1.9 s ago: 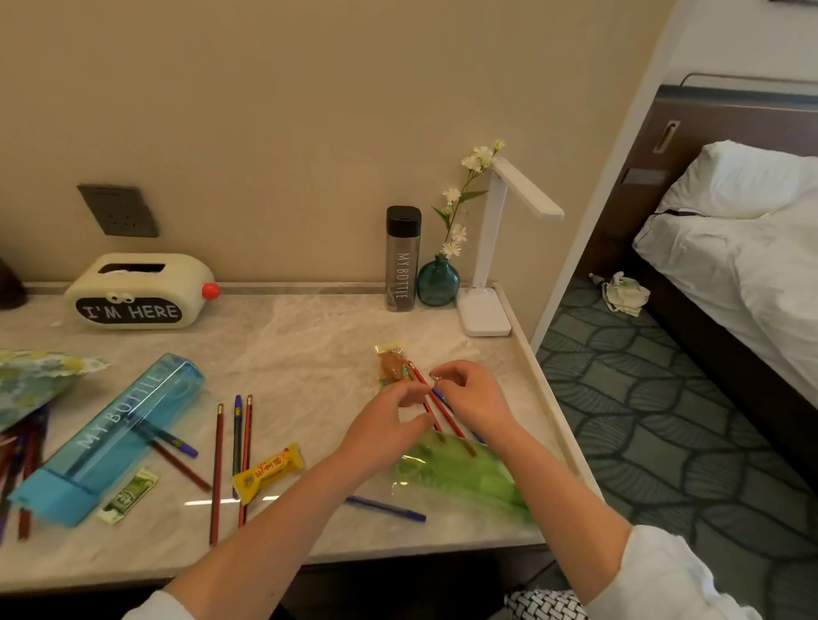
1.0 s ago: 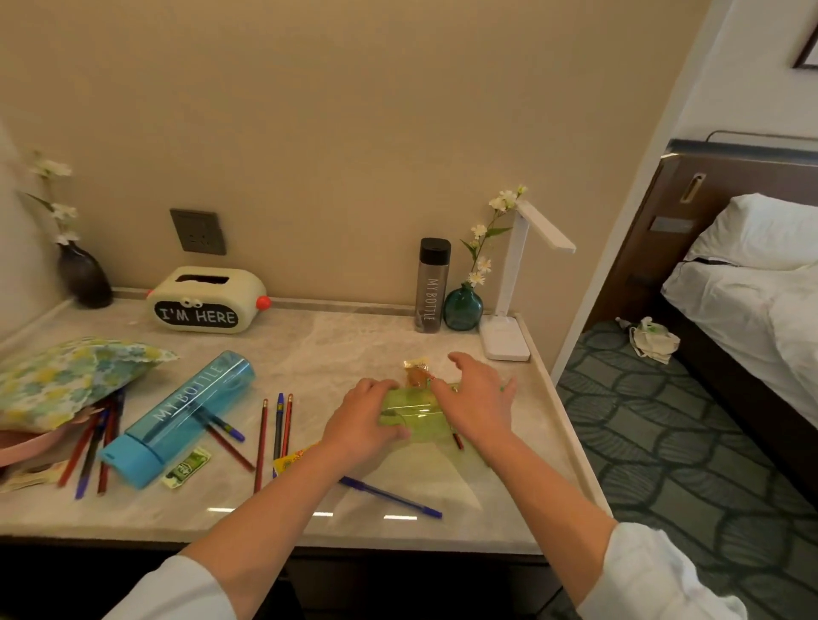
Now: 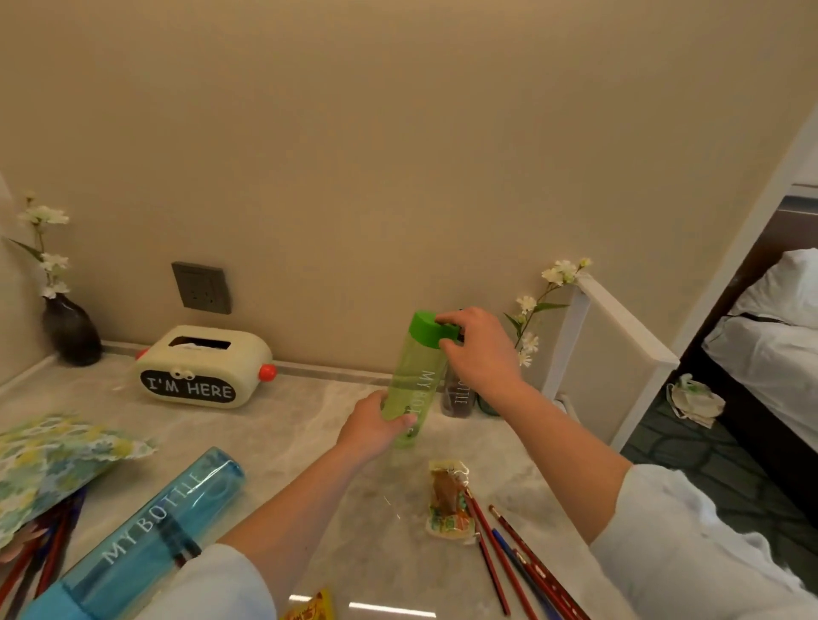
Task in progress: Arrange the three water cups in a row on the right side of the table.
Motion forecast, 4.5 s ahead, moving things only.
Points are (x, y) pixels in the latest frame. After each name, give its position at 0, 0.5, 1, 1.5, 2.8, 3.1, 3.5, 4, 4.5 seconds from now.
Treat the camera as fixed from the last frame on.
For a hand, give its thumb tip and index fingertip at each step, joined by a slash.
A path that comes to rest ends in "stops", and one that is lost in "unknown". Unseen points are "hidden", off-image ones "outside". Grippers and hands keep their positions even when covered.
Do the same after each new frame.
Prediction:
green water bottle: (417, 377) (422, 362) (428, 356) stops
blue water bottle: (138, 542) (138, 542) (138, 542) (138, 542) (138, 542) (138, 542) (138, 542) (138, 542) (198, 523)
left hand: (416, 412)/(396, 393) (425, 399)/(417, 385) (428, 395)/(412, 372) (429, 393)/(422, 370) (422, 397)/(415, 377) (420, 396)/(406, 375) (365, 401)/(360, 386) (223, 455)/(221, 428) (191, 550)/(183, 489)
right hand: (442, 338)/(435, 314) (435, 326)/(430, 310) (434, 322)/(429, 309) (442, 323)/(432, 307) (446, 410)/(467, 393) (438, 408)/(468, 396) (402, 413)/(406, 395) (259, 464)/(262, 444) (224, 475)/(247, 446)

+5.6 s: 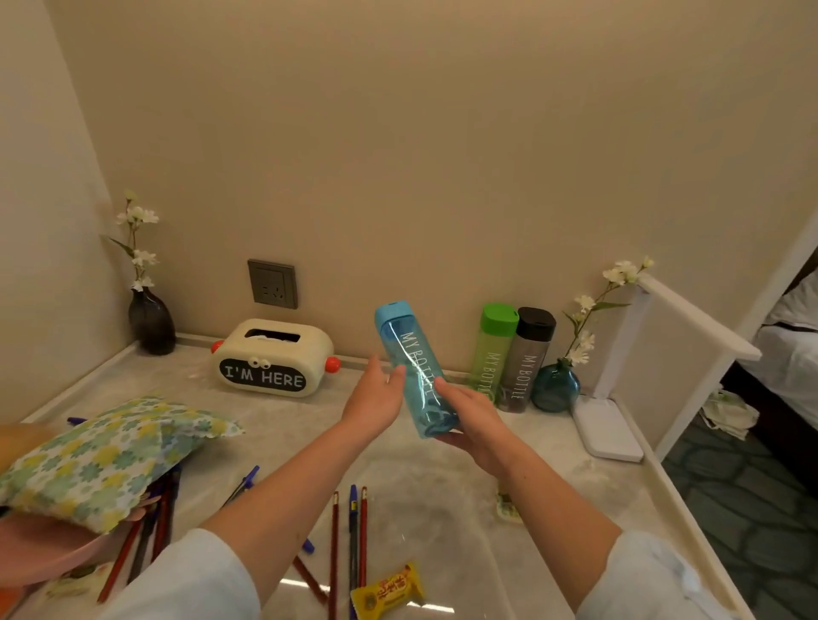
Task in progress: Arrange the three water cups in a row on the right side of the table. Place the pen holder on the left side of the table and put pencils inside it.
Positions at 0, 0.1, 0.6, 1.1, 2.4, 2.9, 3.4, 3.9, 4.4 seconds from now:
blue water bottle: (415, 368) (419, 362) (439, 365) (451, 363) (456, 350) (452, 358) stops
tan pen holder: (19, 444) (19, 444) (19, 444) (19, 444) (19, 444) (19, 444) (19, 444) (19, 444) outside
left hand: (404, 365)/(389, 352) (423, 362)/(415, 360) (444, 389)/(430, 358) (450, 392)/(438, 354) (453, 380)/(434, 345) (394, 384)/(390, 370) (257, 412)/(257, 399) (52, 445)/(52, 426) outside
right hand: (432, 383)/(424, 388) (437, 383)/(431, 380) (449, 395)/(446, 375) (453, 390)/(461, 380) (457, 403)/(452, 394) (420, 403)/(413, 400) (307, 420)/(297, 413) (144, 424)/(129, 417) outside/(23, 385)

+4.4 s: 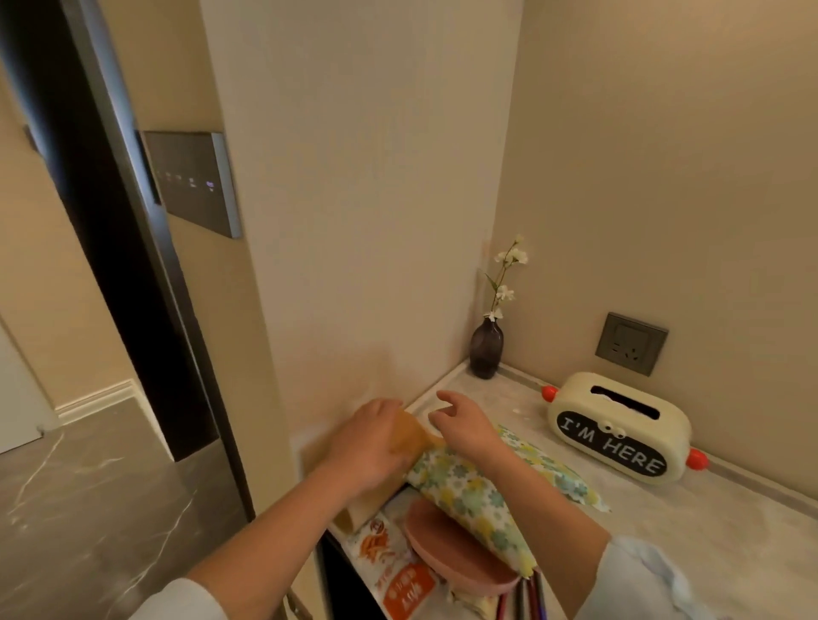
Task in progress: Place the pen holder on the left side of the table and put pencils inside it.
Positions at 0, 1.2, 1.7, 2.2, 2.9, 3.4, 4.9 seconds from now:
tan pen holder: (390, 454) (473, 364) (537, 348) (523, 339) (526, 346) stops
floral fabric pouch: (486, 499) (486, 499) (486, 499) (486, 499) (486, 499) (486, 499) (535, 454)
left hand: (413, 449)/(403, 393) (478, 407)/(441, 322) (546, 371)/(498, 301) (518, 361)/(492, 336) (523, 368)/(496, 345) (524, 373)/(492, 352) (545, 376)/(518, 377)
right hand: (432, 412)/(438, 391) (466, 353)/(527, 323) (521, 335)/(588, 276) (514, 336)/(557, 290) (516, 345)/(558, 301) (516, 356)/(573, 311) (588, 404)/(591, 426)

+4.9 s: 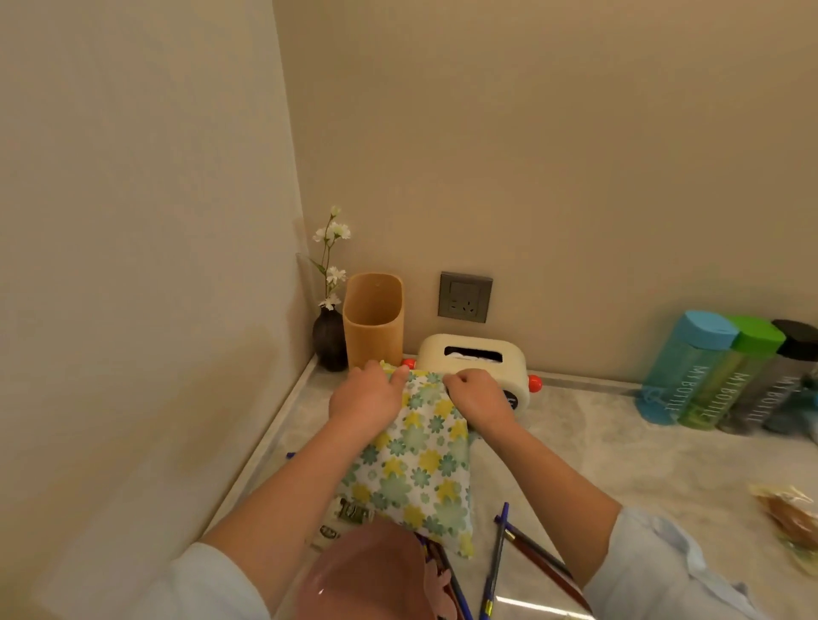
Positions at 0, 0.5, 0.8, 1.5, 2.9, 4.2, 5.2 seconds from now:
floral fabric pouch: (415, 454) (559, 408) (596, 427) (582, 434) (599, 363) (589, 361) (605, 357)
left hand: (402, 362)/(375, 368) (558, 356)/(503, 319) (600, 392)/(587, 360) (567, 376)/(548, 368) (550, 310)/(555, 312) (540, 318)/(530, 319) (599, 478)/(605, 468)
right hand: (448, 376)/(457, 399) (586, 339)/(572, 341) (629, 380)/(603, 363) (633, 398)/(611, 382) (657, 309)/(645, 316) (614, 380)/(586, 337) (628, 496)/(613, 480)

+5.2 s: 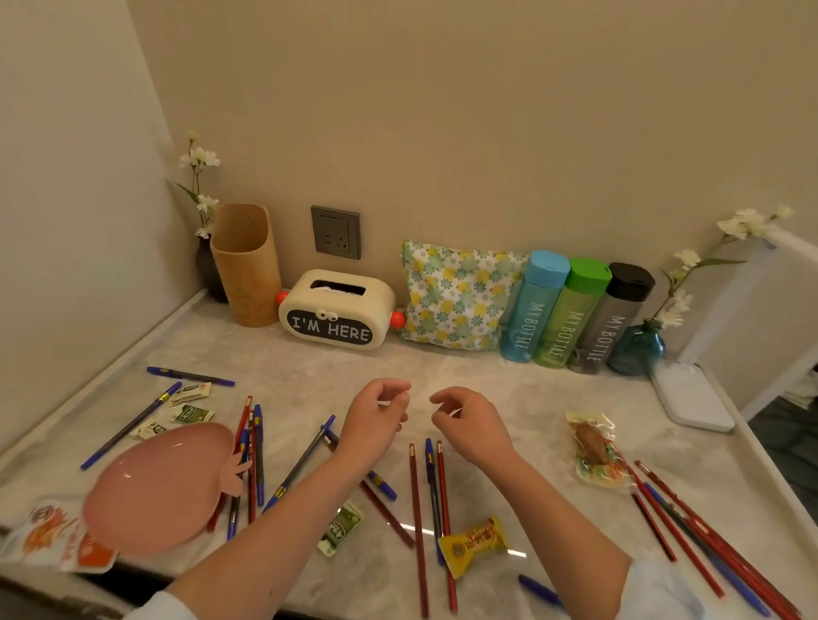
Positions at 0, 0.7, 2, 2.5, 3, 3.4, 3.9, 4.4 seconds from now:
red pencil: (418, 529) (418, 529) (438, 463) (419, 434) (303, 322) (212, 193) (230, 227) (215, 241)
blue pen and red pencil bunch: (438, 509) (440, 512) (465, 446) (445, 401) (322, 295) (231, 174) (249, 218) (256, 240)
left hand: (403, 392)/(410, 384) (403, 497)/(410, 470) (441, 475)/(433, 451) (425, 406)/(423, 399) (311, 295)/(312, 284) (209, 184)/(214, 173) (230, 238)/(235, 232) (206, 231)/(192, 200)
right hand: (435, 411)/(428, 398) (433, 504)/(456, 502) (469, 452)/(459, 447) (446, 409)/(438, 400) (320, 299)/(312, 286) (217, 186)/(216, 171) (234, 236)/(229, 223) (251, 230)/(266, 208)

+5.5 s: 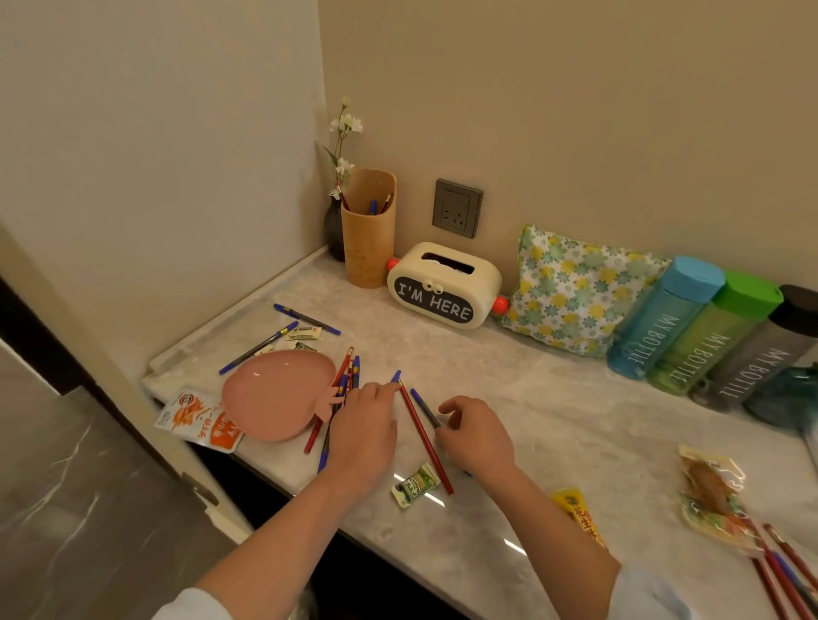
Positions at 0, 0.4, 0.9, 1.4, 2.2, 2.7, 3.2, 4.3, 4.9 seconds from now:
blue capped pen: (392, 382) (391, 394) (420, 387) (426, 363) (389, 381) (383, 386) (368, 290) (356, 195) (344, 197)
blue capped pen: (432, 417) (441, 412) (429, 385) (435, 366) (398, 392) (392, 397) (372, 299) (359, 197) (355, 198)
red pencil: (426, 437) (426, 437) (426, 437) (426, 437) (426, 437) (434, 426) (372, 299) (364, 195) (368, 196)
left hand: (391, 413)/(397, 376) (385, 403)/(388, 386) (423, 387)/(430, 376) (414, 358)/(428, 343) (394, 382)/(401, 377) (387, 388)/(395, 383) (372, 291)/(381, 286) (354, 205)/(362, 193) (289, 283)/(292, 279)
right hand: (441, 426)/(439, 408) (447, 417)/(444, 419) (430, 384)/(421, 384) (433, 349)/(424, 355) (411, 390)/(409, 377) (419, 408)/(429, 415) (381, 294)/(376, 296) (366, 205)/(366, 199) (304, 293)/(303, 291)

